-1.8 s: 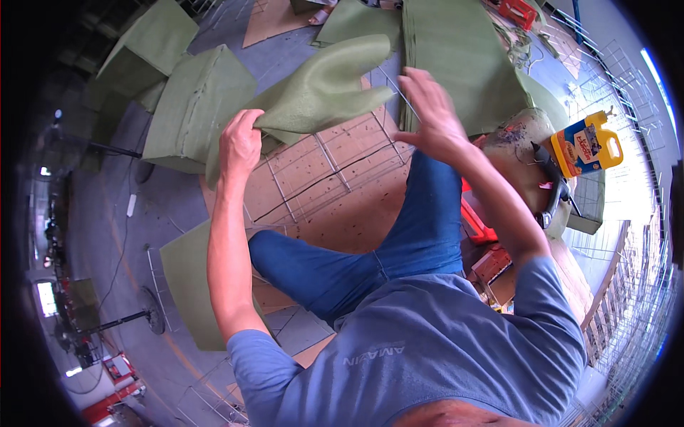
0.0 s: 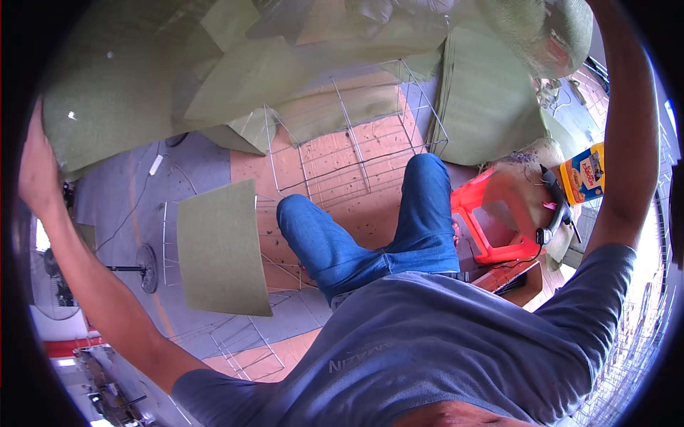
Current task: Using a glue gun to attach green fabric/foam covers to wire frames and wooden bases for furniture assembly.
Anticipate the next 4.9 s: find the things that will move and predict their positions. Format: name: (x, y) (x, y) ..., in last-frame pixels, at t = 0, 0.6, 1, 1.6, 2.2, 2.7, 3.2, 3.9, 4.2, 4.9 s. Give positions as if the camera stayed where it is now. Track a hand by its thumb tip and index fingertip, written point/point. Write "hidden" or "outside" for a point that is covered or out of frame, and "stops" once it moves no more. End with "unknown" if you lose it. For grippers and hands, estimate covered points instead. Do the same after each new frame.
green mesh fabric sheet: hidden (267, 74) (339, 161) (392, 236) (371, 214) (358, 195) (361, 178) (376, 168) (367, 165) (360, 184)

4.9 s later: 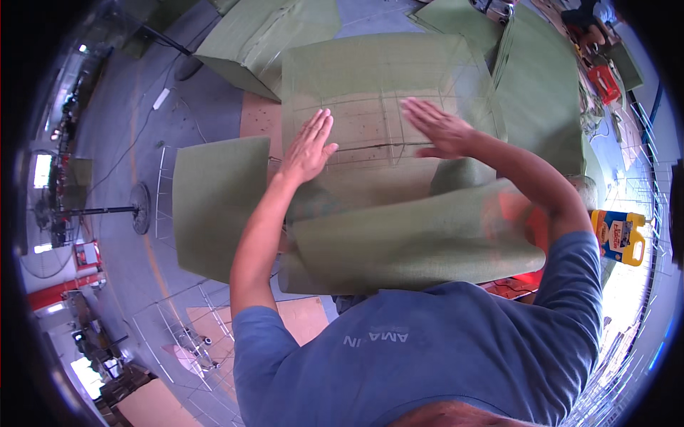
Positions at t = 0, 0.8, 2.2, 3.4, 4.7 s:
green mesh fabric sheet: (390, 171) (379, 162) (387, 167) (422, 166) (401, 158)
left hand: (339, 145)/(334, 114) (320, 154)/(326, 130) (303, 175)/(302, 171) (464, 146)/(451, 136) (308, 161)/(298, 164)
right hand: (414, 155)/(405, 110) (352, 154)/(343, 133) (324, 171)/(323, 153) (485, 146)/(485, 141) (489, 146)/(491, 143)

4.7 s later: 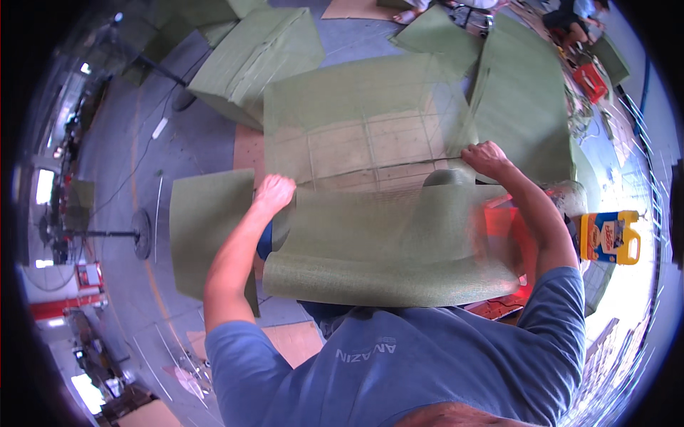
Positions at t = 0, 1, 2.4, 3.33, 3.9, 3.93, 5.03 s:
green mesh fabric sheet: (379, 181) (377, 141) (362, 127) (364, 134) stops
box-shaped wire frame: (369, 133) (375, 105) (362, 122) (368, 141) stops
black and grey glue gun: (574, 230) (574, 230) (574, 230) (574, 230) (570, 233) (572, 237) (321, 196)
left hand: (293, 189)/(284, 192) (273, 141)/(268, 131) (275, 155)/(268, 148) (269, 147)/(266, 152) (317, 155)/(302, 138) (326, 159)/(313, 143) (307, 214)/(307, 206)
right hand: (470, 162)/(472, 158) (469, 126)/(471, 127) (467, 115)/(467, 125) (470, 110)/(472, 114) (560, 238)/(570, 239) (564, 255)/(573, 259) (338, 235)/(322, 214)

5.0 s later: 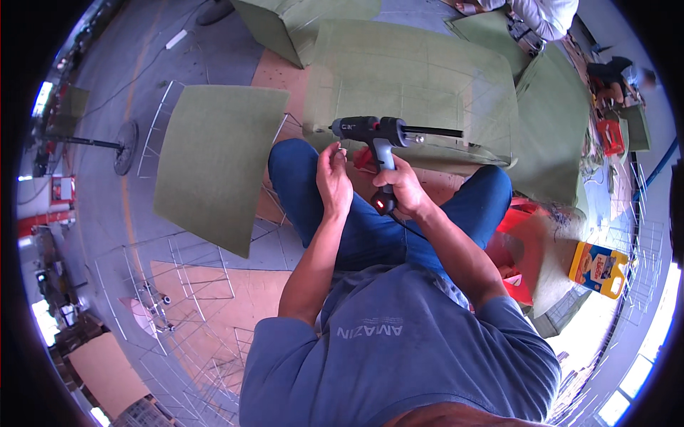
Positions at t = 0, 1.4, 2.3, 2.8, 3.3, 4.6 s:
black and grey glue gun: (379, 133) (396, 138) (455, 158) (481, 169) (490, 175) (534, 194)
left hand: (340, 152)/(339, 145) (364, 156)/(358, 147) (418, 169)/(413, 157) (447, 175)/(441, 161) (455, 178)/(448, 165) (505, 193)/(499, 183)
right hand: (378, 181)/(363, 155) (392, 182)/(382, 164) (444, 200)/(437, 182) (467, 206)/(461, 189) (473, 209)/(469, 191) (514, 219)/(513, 205)

